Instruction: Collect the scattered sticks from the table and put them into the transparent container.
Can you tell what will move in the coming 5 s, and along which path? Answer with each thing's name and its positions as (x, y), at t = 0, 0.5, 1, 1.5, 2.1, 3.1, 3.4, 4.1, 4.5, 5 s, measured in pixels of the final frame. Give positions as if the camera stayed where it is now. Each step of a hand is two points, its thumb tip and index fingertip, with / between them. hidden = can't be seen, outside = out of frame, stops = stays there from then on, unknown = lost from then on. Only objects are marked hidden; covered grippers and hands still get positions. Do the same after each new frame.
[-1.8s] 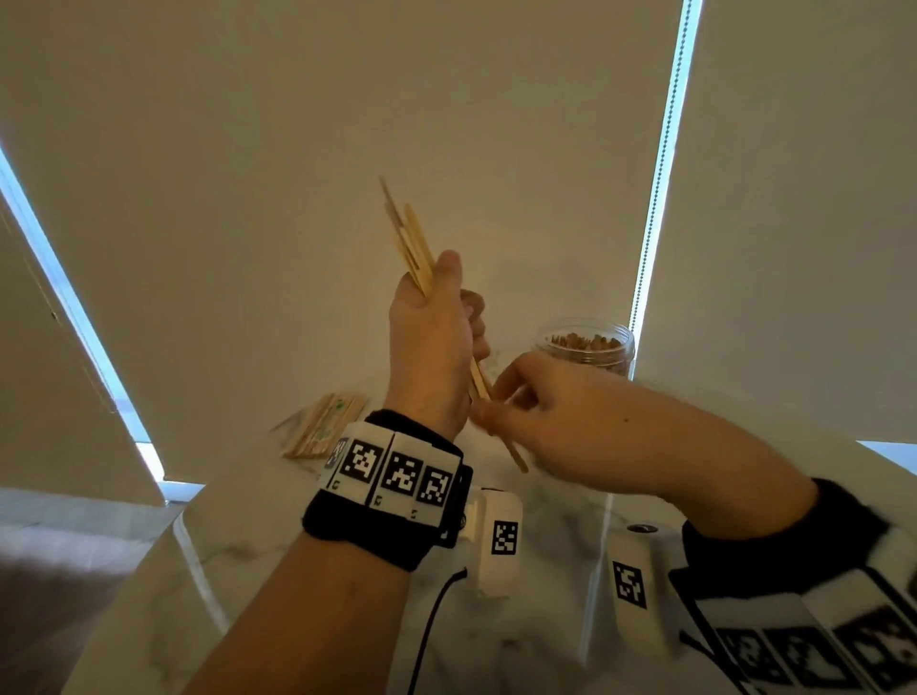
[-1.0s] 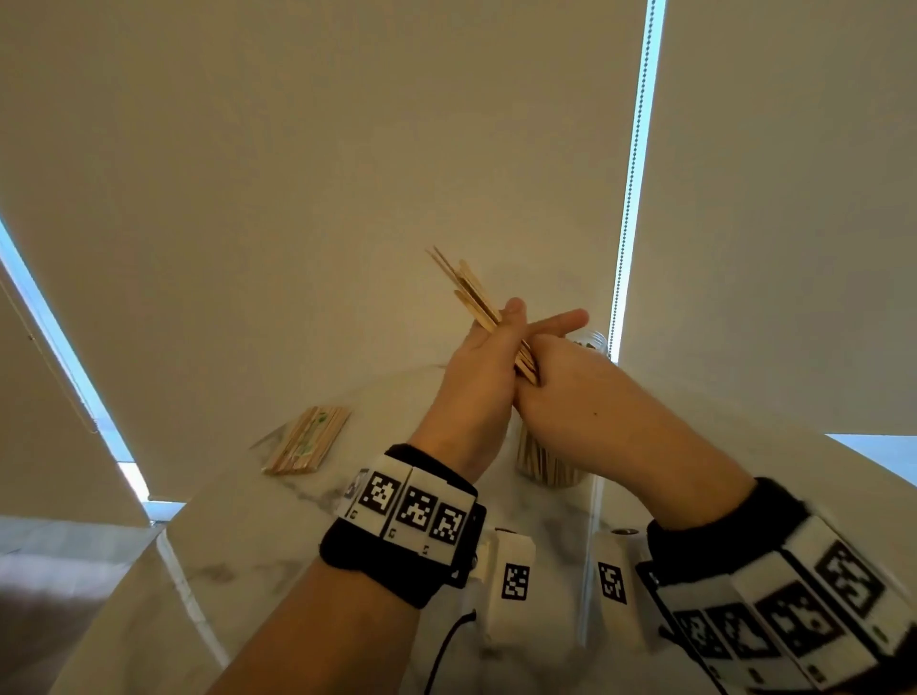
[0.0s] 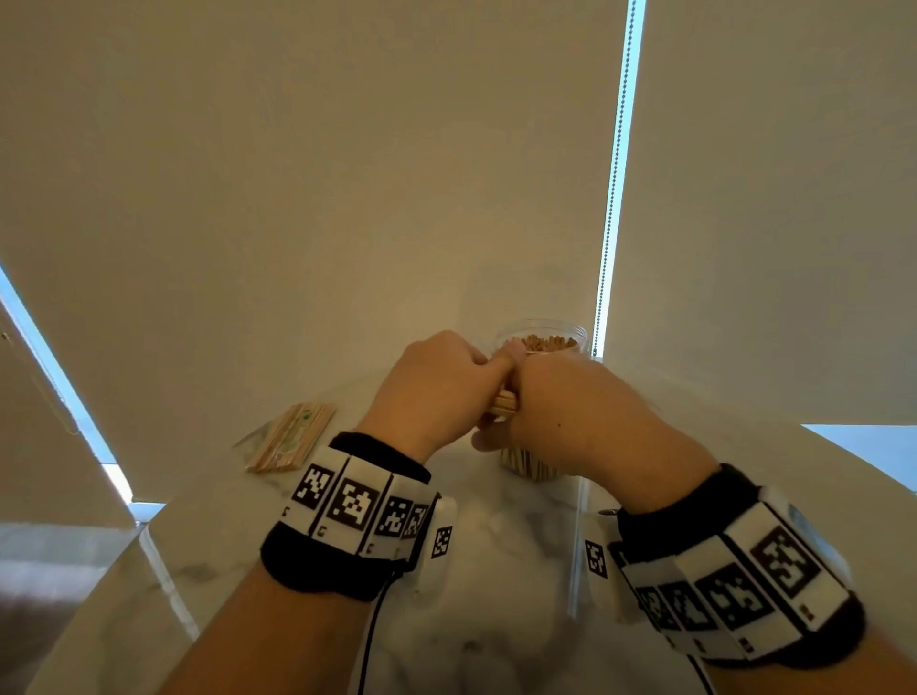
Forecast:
bunch of loose wooden sticks: (503, 403) (496, 369) (498, 353) (577, 301) (524, 324) (521, 334) (528, 339) (534, 363) (533, 362) hidden
left hand: (525, 337)/(488, 411) (501, 299)/(496, 357) (484, 305)/(490, 348) (553, 370)/(475, 332) (576, 382)/(499, 325) (575, 387)/(503, 326) (574, 387)/(500, 326) (573, 388)/(501, 326) (578, 388)/(505, 323) (498, 331)/(446, 321)
right hand: (468, 425)/(495, 392) (498, 357)/(531, 377) (523, 305)/(548, 365) (594, 248)/(633, 285) (501, 291)/(547, 291) (493, 307)/(495, 307) (524, 321)/(527, 329) (508, 336)/(527, 348) (506, 335)/(515, 344) (520, 299)/(529, 310)

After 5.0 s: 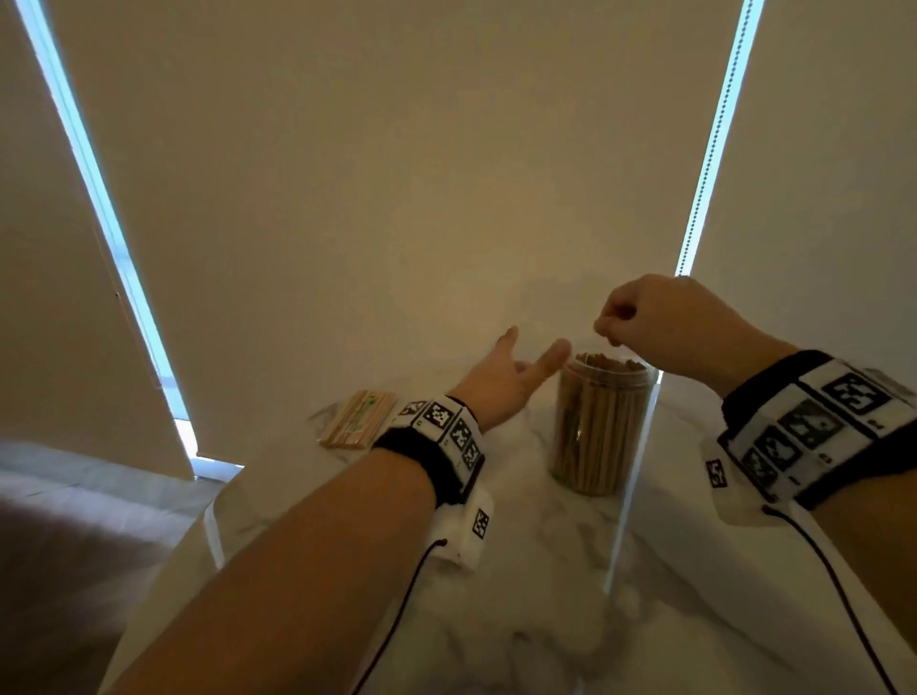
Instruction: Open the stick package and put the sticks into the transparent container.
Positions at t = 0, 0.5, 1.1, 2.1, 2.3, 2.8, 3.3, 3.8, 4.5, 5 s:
clear plastic stick wrapper: (357, 418) (400, 418) (496, 369) (484, 366) (465, 354) (514, 357) (457, 349) (477, 460) hidden hidden
pack's bundle of wooden sticks: (357, 418) (400, 418) (498, 371) (476, 363) (451, 347) (546, 430) (542, 418) (572, 412) (561, 364) (503, 365)
left hand: (572, 348)/(516, 331) (387, 440)/(386, 422) (473, 302)/(476, 297) (479, 319)/(484, 321) (444, 299)/(453, 299) (509, 304)/(520, 297) (426, 283)/(432, 279) (458, 385)/(455, 397) (617, 355)/(615, 370) (489, 306)/(496, 324)
right hand: (597, 320)/(605, 331) (495, 448)/(510, 457) (558, 373)/(559, 372) (544, 401)/(525, 414) (567, 386)/(552, 407) (556, 391)/(519, 458) (550, 386)/(564, 470) (588, 387)/(604, 453) (565, 378)/(563, 424) (563, 393)/(538, 452)

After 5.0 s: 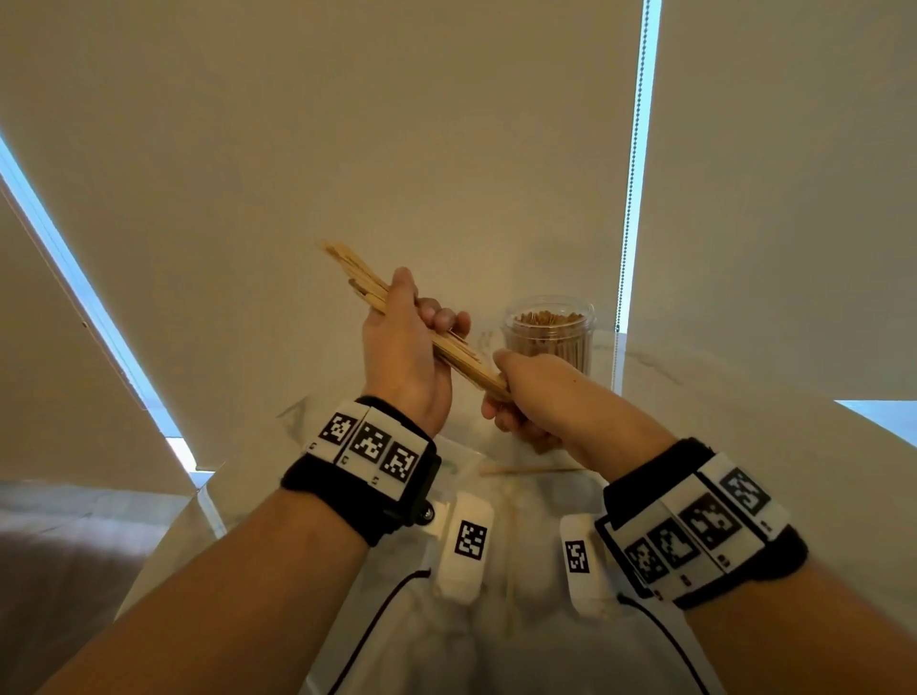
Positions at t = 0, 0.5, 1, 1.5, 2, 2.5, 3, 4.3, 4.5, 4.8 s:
pack's bundle of wooden sticks: (434, 334) (397, 397) (400, 412) (413, 408) (492, 365) (467, 330) (505, 325) (517, 332) (532, 334) (514, 344)
single wooden stick: (512, 570) (512, 570) (512, 570) (513, 444) (514, 313) hidden hidden hidden hidden hidden
left hand: (411, 278)/(421, 295) (400, 332)/(401, 359) (407, 348)/(405, 377) (416, 341)/(423, 366) (488, 299)/(526, 325) (479, 303)/(507, 315) (467, 250)/(479, 273) (499, 280)/(509, 319) (531, 291)/(540, 322) (507, 293)/(496, 330)
right hand: (497, 353)/(479, 412) (542, 464)/(542, 473) (538, 489)/(554, 513) (538, 534)/(588, 571) (497, 318)/(500, 342) (487, 338)/(477, 366) (510, 344)/(520, 361) (544, 328)/(558, 334) (553, 329)/(573, 330) (507, 364)/(535, 351)

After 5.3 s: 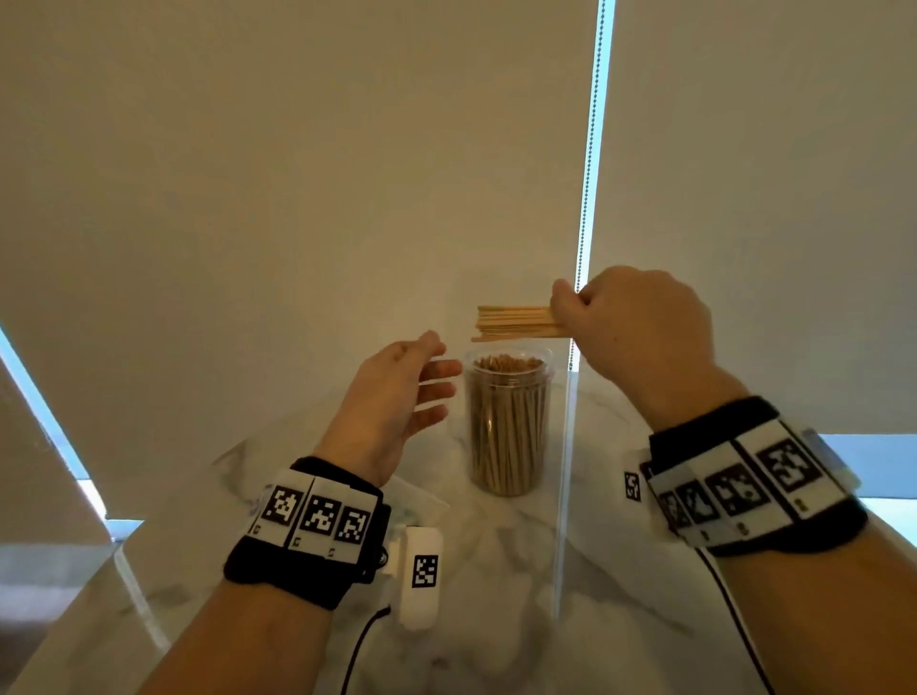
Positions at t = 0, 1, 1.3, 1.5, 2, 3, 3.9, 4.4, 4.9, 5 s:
pack's bundle of wooden sticks: (537, 322) (501, 353) (500, 363) (506, 356) (495, 350) (491, 351) (491, 360) (497, 361) (495, 378) (499, 377)
left hand: (428, 331)/(447, 351) (553, 399)/(491, 345) (552, 400)/(490, 342) (551, 402)/(481, 333) (548, 400)/(491, 344) (547, 404)/(491, 345) (548, 404)/(491, 341) (548, 405)/(494, 341) (548, 401)/(500, 360) (545, 403)/(492, 361)
right hand: (562, 277)/(594, 334) (467, 328)/(505, 318) (473, 320)/(495, 325) (478, 320)/(489, 302) (468, 331)/(486, 329) (497, 357)/(499, 348) (479, 342)/(480, 331) (491, 322)/(503, 326) (460, 352)/(468, 355) (484, 344)/(486, 347)

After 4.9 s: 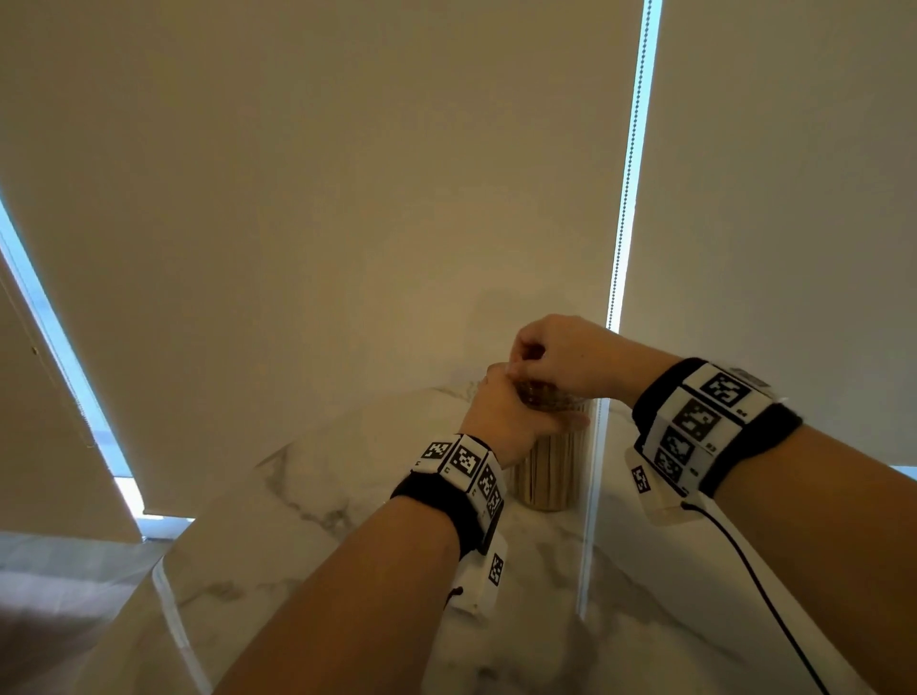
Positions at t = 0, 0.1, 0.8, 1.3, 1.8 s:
right hand: (505, 367)/(513, 370) (528, 359)/(530, 363) (541, 363)/(537, 371) (538, 379)/(544, 385) (544, 369)/(535, 377)

